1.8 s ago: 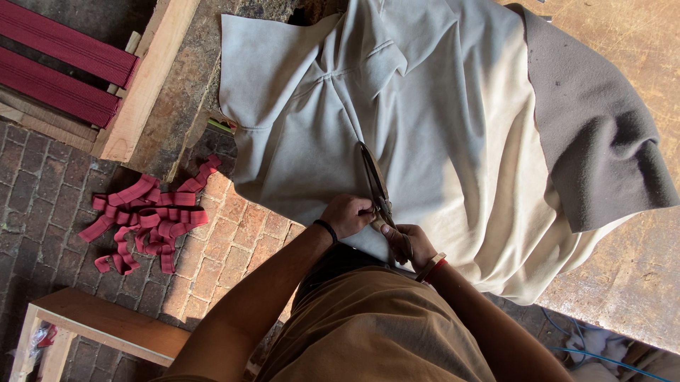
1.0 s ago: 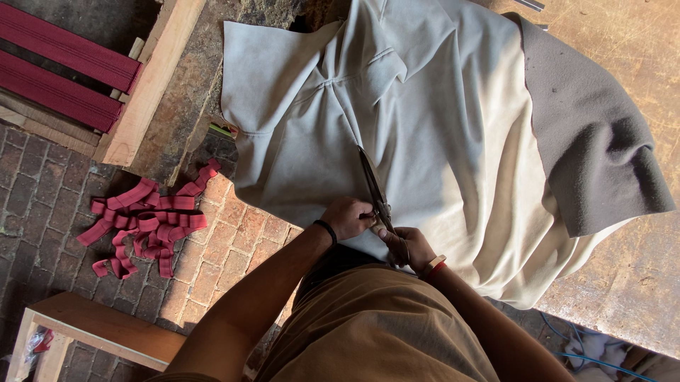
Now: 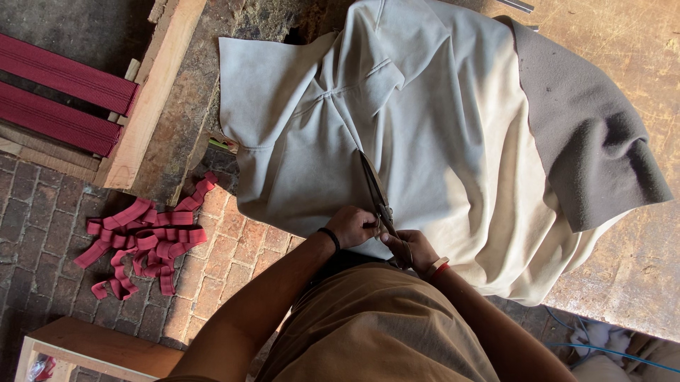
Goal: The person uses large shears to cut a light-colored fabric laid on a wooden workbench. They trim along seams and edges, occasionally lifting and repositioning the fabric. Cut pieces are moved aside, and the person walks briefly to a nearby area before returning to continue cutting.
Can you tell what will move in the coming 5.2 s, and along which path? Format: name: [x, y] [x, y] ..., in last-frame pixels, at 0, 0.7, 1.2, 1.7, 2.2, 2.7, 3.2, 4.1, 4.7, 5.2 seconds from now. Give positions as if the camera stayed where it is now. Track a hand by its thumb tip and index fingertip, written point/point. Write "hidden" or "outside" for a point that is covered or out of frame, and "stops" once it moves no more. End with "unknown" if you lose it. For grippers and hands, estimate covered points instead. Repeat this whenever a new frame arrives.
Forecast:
large metal shears: [382, 213] [379, 203] [373, 196] [375, 196] [368, 193] [367, 189] [365, 181] [360, 174] stops
cream fabric with grey backing: [438, 150] [440, 146] [441, 140] stops
left hand: [380, 231]/[375, 230] [347, 165]/[346, 170] [345, 161]/[341, 161] [344, 166]/[339, 165] [345, 166]/[341, 166] [346, 169]/[342, 167] [346, 172]/[344, 171] [348, 173]/[345, 172] [345, 176]/[343, 176] [331, 123]/[326, 123]
right hand: [384, 232]/[389, 251] [381, 221]/[393, 242] [374, 217]/[384, 234] [381, 213]/[395, 235] [372, 212]/[377, 232] [370, 207]/[378, 227] [367, 198]/[378, 220] [362, 192]/[371, 212] stops

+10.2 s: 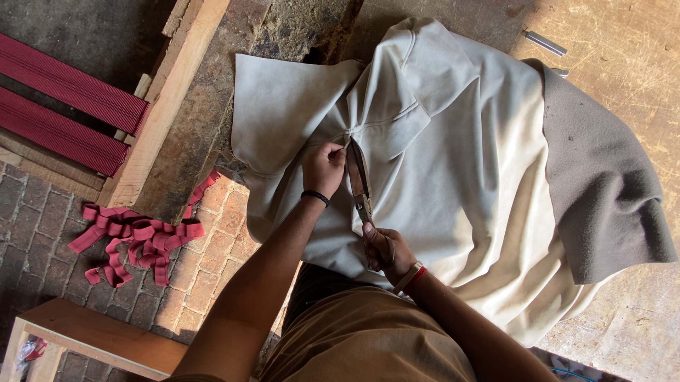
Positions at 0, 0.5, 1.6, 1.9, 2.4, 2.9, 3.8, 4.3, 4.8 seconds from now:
large metal shears: [363, 203] [364, 202] [405, 170] [420, 109] [500, 129] [494, 190] [391, 304] [289, 348] outside
cream fabric with grey backing: [450, 181] [450, 183] [453, 187] [452, 186] [454, 185] [450, 196] [536, 274] outside outside
left hand: [343, 151]/[342, 150] [343, 152]/[341, 150] [334, 137]/[330, 138] [338, 132]/[336, 137] [283, 132]/[274, 131] [280, 166]/[234, 158] [391, 296]/[378, 271] outside outside
right hand: [367, 223]/[370, 245] [363, 223]/[371, 248] [380, 202]/[404, 211] [386, 140]/[408, 146] [457, 154]/[459, 154] [452, 203]/[454, 203] [404, 362]/[400, 345] outside outside

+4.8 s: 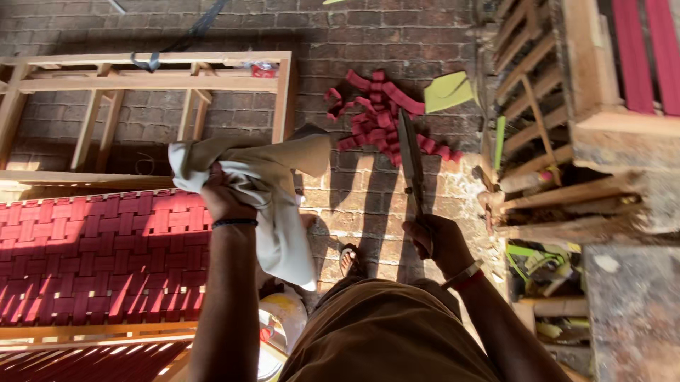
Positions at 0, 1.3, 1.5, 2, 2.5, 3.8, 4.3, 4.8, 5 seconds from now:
large metal shears: [413, 186] outside outside outside outside outside outside outside outside
cream fabric with grey backing: [263, 189] outside outside outside outside outside outside outside outside
left hand: [210, 161]/[221, 152] outside outside outside outside outside outside outside outside
right hand: [406, 224]/[411, 236] outside outside outside outside outside outside outside outside

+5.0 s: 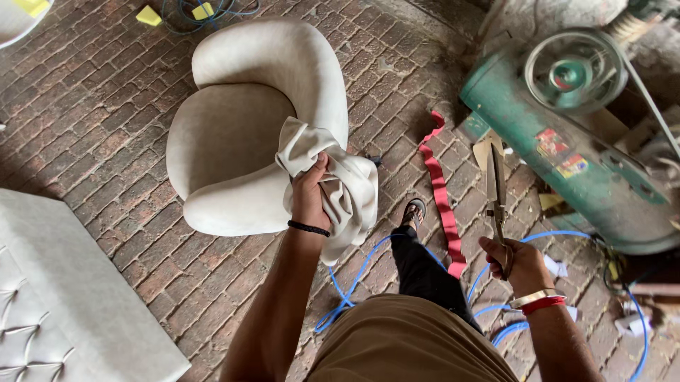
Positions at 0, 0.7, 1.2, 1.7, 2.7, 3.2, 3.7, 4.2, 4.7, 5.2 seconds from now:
large metal shears: [496, 210] [465, 46] outside outside outside outside outside outside outside outside
cream fabric with grey backing: [338, 186] outside outside outside outside outside outside outside outside outside
left hand: [321, 156]/[325, 152] outside outside outside outside outside outside outside outside outside
right hand: [485, 242]/[487, 253] [461, 74]/[463, 86] outside outside outside outside outside outside outside outside

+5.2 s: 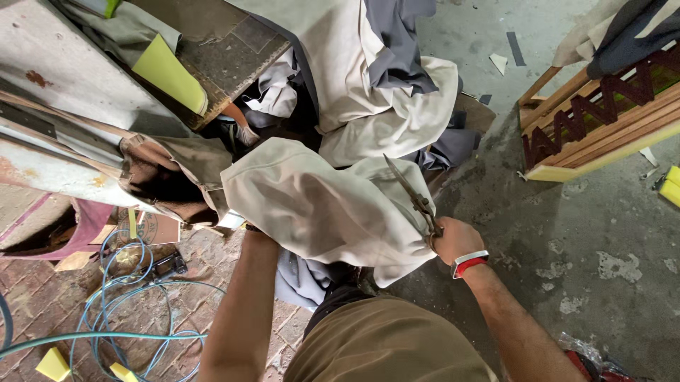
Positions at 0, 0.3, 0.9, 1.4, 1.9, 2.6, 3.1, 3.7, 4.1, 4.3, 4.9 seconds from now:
large metal shears: [422, 204] [406, 202] [439, 184] [466, 190] [460, 190] [458, 199] [453, 203] [455, 208] [455, 196] [457, 183] [448, 182]
cream fabric with grey backing: [331, 210] [322, 204] [322, 198] [329, 202] [323, 205] [324, 201] [325, 200] [330, 198] [335, 194] [337, 188] [343, 195]
left hand: [264, 164]/[287, 156] [255, 158]/[278, 150] [239, 147]/[262, 138] [244, 159]/[266, 149] [234, 163]/[256, 153] [250, 159]/[271, 150] [254, 157]/[276, 150] [265, 150]/[286, 144] [266, 148]/[287, 142] [266, 144]/[287, 138] [254, 152]/[277, 144]
right hand: [429, 237]/[436, 224] [411, 234]/[419, 226] [423, 214]/[438, 210] [436, 215]/[443, 219] [432, 215]/[439, 219] [430, 224]/[438, 229] [427, 228]/[434, 234] [430, 233]/[438, 238] [429, 221]/[437, 229] [430, 210]/[437, 216] [429, 216]/[438, 218]

